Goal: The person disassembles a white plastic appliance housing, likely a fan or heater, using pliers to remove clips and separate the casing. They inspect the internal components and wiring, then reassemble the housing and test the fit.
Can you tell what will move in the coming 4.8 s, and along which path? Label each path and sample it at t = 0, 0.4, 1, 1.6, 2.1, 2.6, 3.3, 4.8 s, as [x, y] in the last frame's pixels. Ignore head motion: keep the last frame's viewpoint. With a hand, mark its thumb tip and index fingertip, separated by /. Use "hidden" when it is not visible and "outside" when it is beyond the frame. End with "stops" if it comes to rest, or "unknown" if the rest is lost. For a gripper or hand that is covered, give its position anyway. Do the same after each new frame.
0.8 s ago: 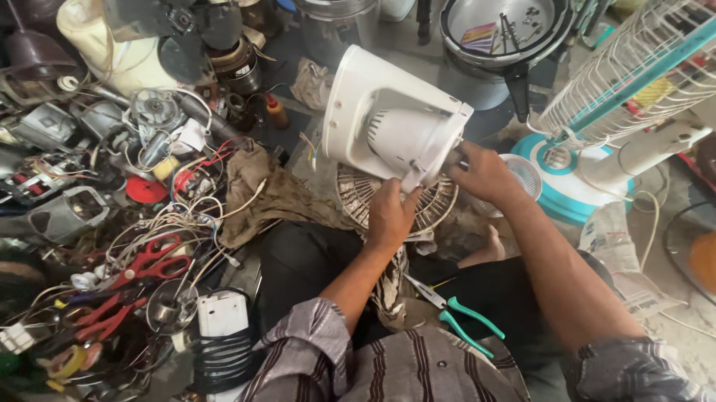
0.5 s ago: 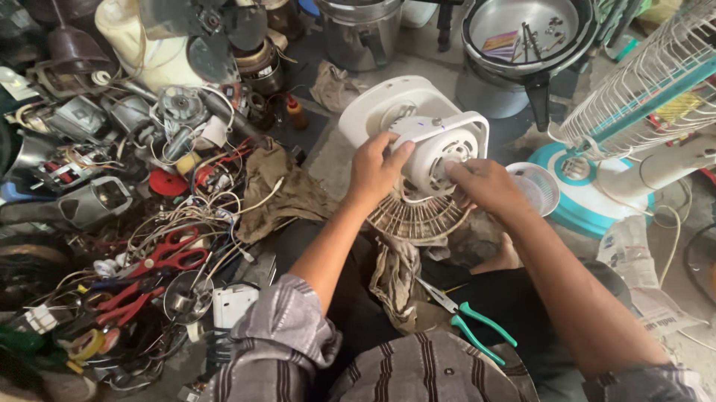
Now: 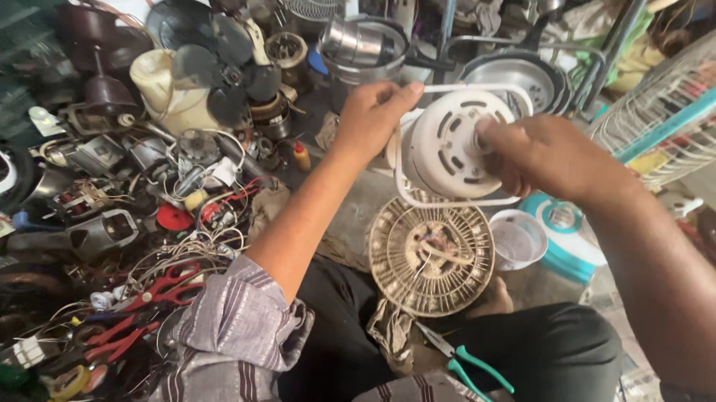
white plastic fan body with motor: [450, 147] [446, 130] [420, 177] [422, 173] [421, 172] [423, 170] [430, 167] [421, 167]
left hand: [417, 86]/[411, 107] [415, 68]/[413, 94] [381, 136]/[387, 155] [383, 153]/[385, 156] [379, 151]/[387, 154] [380, 151]/[389, 151] [406, 196]/[365, 143] [400, 184]/[384, 156]
right hand: [487, 128]/[491, 173] [508, 69]/[516, 123] [439, 104]/[447, 118] [485, 137]/[455, 140] [470, 143]/[462, 146] [475, 140]/[456, 131] [478, 135]/[453, 123] [448, 120]/[450, 123]

